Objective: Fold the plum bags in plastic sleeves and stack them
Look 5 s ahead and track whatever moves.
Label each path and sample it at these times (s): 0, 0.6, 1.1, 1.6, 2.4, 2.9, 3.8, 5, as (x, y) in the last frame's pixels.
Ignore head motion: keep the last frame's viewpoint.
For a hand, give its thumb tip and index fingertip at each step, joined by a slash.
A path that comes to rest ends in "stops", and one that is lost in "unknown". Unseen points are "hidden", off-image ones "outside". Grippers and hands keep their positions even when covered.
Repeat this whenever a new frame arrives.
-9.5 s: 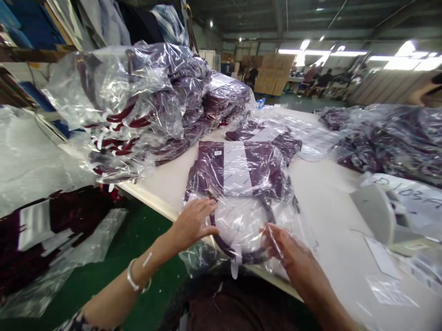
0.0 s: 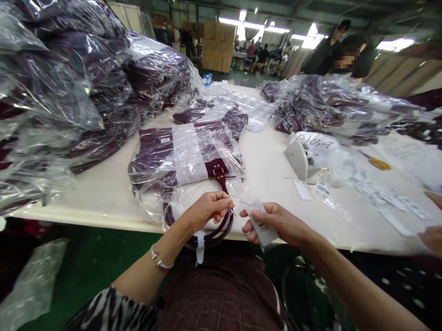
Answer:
white paper hang tag: (262, 223) (233, 224) hidden hidden hidden hidden (243, 190) hidden
left hand: (234, 199)/(231, 208) (238, 195)/(234, 203) (227, 183)/(221, 188) (215, 173)/(215, 176) (215, 172)/(213, 171) (215, 171)/(215, 168) (211, 165)/(213, 166) (219, 158)/(220, 158)
right hand: (251, 212)/(242, 217) (238, 198)/(232, 179) (223, 191)/(220, 190) (225, 186)/(228, 192) (229, 169)/(229, 173) (220, 170)/(223, 172) (220, 167)/(218, 168) (219, 166)/(226, 171)

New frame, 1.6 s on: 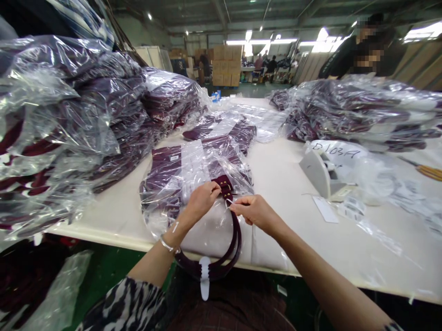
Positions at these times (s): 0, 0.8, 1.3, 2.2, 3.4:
left hand: (220, 192)/(221, 195) (222, 190)/(220, 189) (221, 188)/(221, 186) (217, 183)/(219, 183) (224, 176)/(225, 176)
right hand: (230, 208)/(233, 214) (236, 186)/(237, 190) (225, 188)/(230, 190) (227, 184)/(224, 186) (225, 183)/(232, 189)

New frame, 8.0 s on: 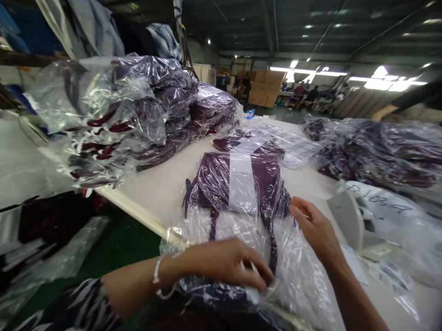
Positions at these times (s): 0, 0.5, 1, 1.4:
plum handbag in clear plastic sleeve: (238, 200) (240, 196) stops
left hand: (259, 279)/(271, 272) (214, 174)/(210, 173) (214, 193)/(216, 175) (211, 208)/(214, 188)
right hand: (291, 204)/(293, 198) (273, 198)/(274, 202) (264, 175)/(271, 165) (274, 181)/(278, 172)

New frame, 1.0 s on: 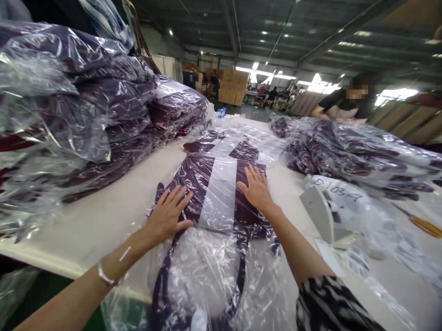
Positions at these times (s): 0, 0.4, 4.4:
plum handbag in clear plastic sleeve: (216, 211) (219, 212) (222, 223)
left hand: (189, 216)/(189, 192) (187, 236)/(189, 208) (193, 202)/(192, 190)
right hand: (244, 183)/(249, 170) (254, 186)/(256, 176) (254, 207)/(262, 198)

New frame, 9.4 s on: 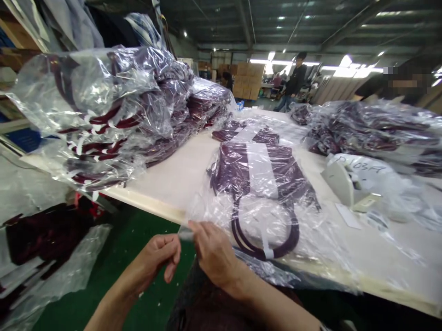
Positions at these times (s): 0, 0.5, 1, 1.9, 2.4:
left hand: (179, 234)/(175, 255) (209, 185)/(207, 188) (213, 183)/(212, 186) (238, 180)/(235, 183) (243, 178)/(241, 182)
right hand: (194, 240)/(187, 225) (235, 188)/(233, 194) (251, 185)/(250, 188) (253, 183)/(252, 182) (255, 182)/(255, 185)

